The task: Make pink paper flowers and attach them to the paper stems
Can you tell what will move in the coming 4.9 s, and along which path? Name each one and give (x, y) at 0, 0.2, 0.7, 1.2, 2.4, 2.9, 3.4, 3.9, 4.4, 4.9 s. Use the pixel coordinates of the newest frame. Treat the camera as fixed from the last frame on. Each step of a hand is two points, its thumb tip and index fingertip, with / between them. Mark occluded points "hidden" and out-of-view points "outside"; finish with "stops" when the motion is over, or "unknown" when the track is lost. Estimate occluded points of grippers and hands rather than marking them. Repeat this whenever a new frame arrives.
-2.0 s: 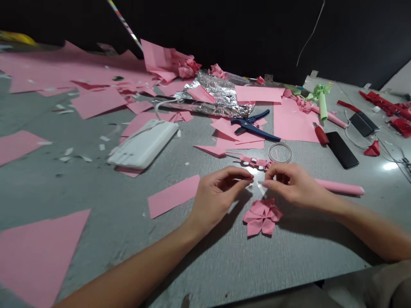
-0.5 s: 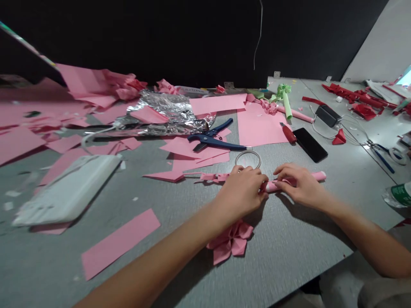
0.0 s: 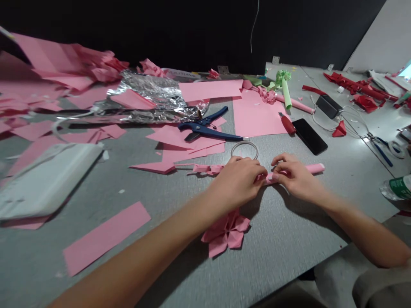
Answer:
thin white tape roll: (244, 151) (244, 151) (244, 151) (244, 151) (244, 151) (244, 151) (244, 151) (246, 154) (224, 178) (228, 198)
left hand: (265, 179)/(264, 183) (264, 178)/(262, 183) (264, 178)/(262, 183) (265, 179)/(261, 183) (260, 180)/(261, 187) (260, 179)/(260, 182) (230, 183)/(233, 184) (228, 179)/(233, 181) (221, 199)/(228, 192) (213, 210)/(218, 214)
right hand: (271, 175)/(276, 182) (270, 175)/(275, 182) (272, 174)/(275, 180) (272, 173)/(276, 180) (274, 174)/(272, 178) (280, 171)/(271, 174) (287, 167)/(274, 166) (263, 160)/(254, 162) (243, 196)/(230, 200) (254, 204)/(233, 214)

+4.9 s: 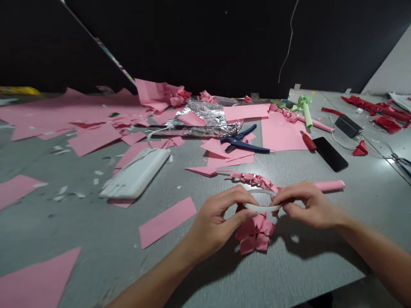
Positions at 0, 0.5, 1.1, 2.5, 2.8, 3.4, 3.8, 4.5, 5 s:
thin white tape roll: (262, 200) (259, 200) (261, 199) (266, 196) (270, 191) (271, 189) (273, 188) (291, 168) (284, 166)
left hand: (254, 207)/(258, 211) (254, 212)/(261, 210) (255, 210)/(255, 217) (257, 211)/(262, 211) (258, 209)/(264, 212) (261, 211)/(263, 219) (258, 210)/(263, 212) (256, 203)/(250, 210) (261, 213)/(261, 220)
right hand: (284, 208)/(268, 213) (276, 214)/(260, 218) (278, 212)/(261, 217) (264, 214)/(264, 221) (268, 209)/(266, 217) (272, 218)/(264, 213) (274, 218)/(257, 218) (287, 170)/(283, 168) (262, 211)/(264, 222)

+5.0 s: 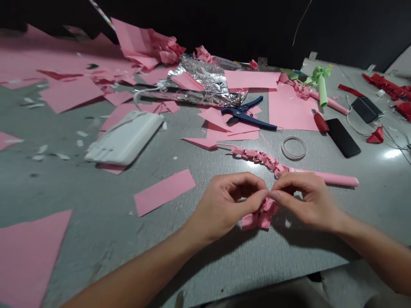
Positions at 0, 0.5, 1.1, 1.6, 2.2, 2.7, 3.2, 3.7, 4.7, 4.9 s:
pink paper flower: (261, 215) (261, 215) (261, 210) (262, 211) (261, 208) (261, 192) (263, 186) stops
left hand: (268, 193)/(268, 200) (244, 195)/(244, 202) (244, 209)/(243, 210) (245, 211)/(242, 210) (247, 209)/(238, 214) (249, 191)/(244, 194) (252, 186)/(259, 188) stops
right hand: (268, 191)/(270, 202) (264, 213)/(266, 220) (263, 212)/(265, 217) (268, 209)/(265, 218) (259, 203)/(262, 200) (258, 204)/(255, 172) (260, 197)/(261, 176) (255, 200)/(261, 176) stops

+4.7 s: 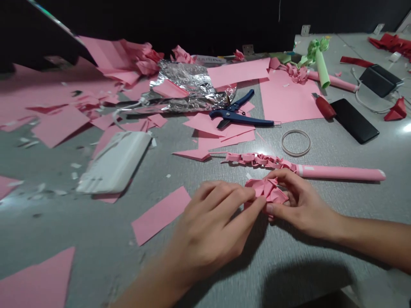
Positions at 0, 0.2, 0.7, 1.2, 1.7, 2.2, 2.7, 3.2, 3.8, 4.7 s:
pink paper flower: (266, 193) (266, 193) (265, 192) (265, 191) (262, 188) (259, 186) (259, 186) (258, 186) (261, 185) (263, 191)
left hand: (250, 201)/(264, 200) (250, 199)/(262, 200) (254, 199)/(262, 199) (246, 198)/(260, 198) (247, 195)/(254, 199) (247, 194)/(253, 198) (248, 192)/(252, 197) (246, 192)/(250, 198) (246, 192)/(254, 194) (252, 193)/(258, 199)
right hand: (258, 213)/(263, 184) (257, 214)/(264, 183) (255, 214)/(263, 185) (264, 215)/(267, 181) (264, 231)/(266, 182) (267, 217)/(263, 185) (265, 215)/(263, 184) (264, 217)/(262, 186) (266, 217)/(270, 183) (267, 205)/(264, 198)

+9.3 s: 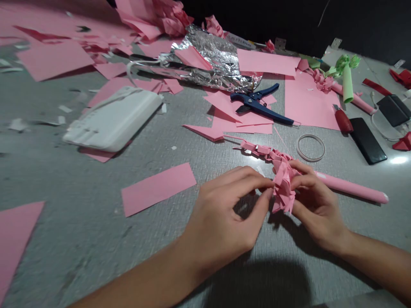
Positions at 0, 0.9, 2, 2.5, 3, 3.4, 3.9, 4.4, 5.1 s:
right hand: (283, 201)/(286, 192) (287, 204)/(288, 189) (289, 203)/(290, 186) (287, 203)/(289, 194) (285, 205)/(289, 195) (289, 204)/(294, 189) (288, 205)/(290, 189) stops

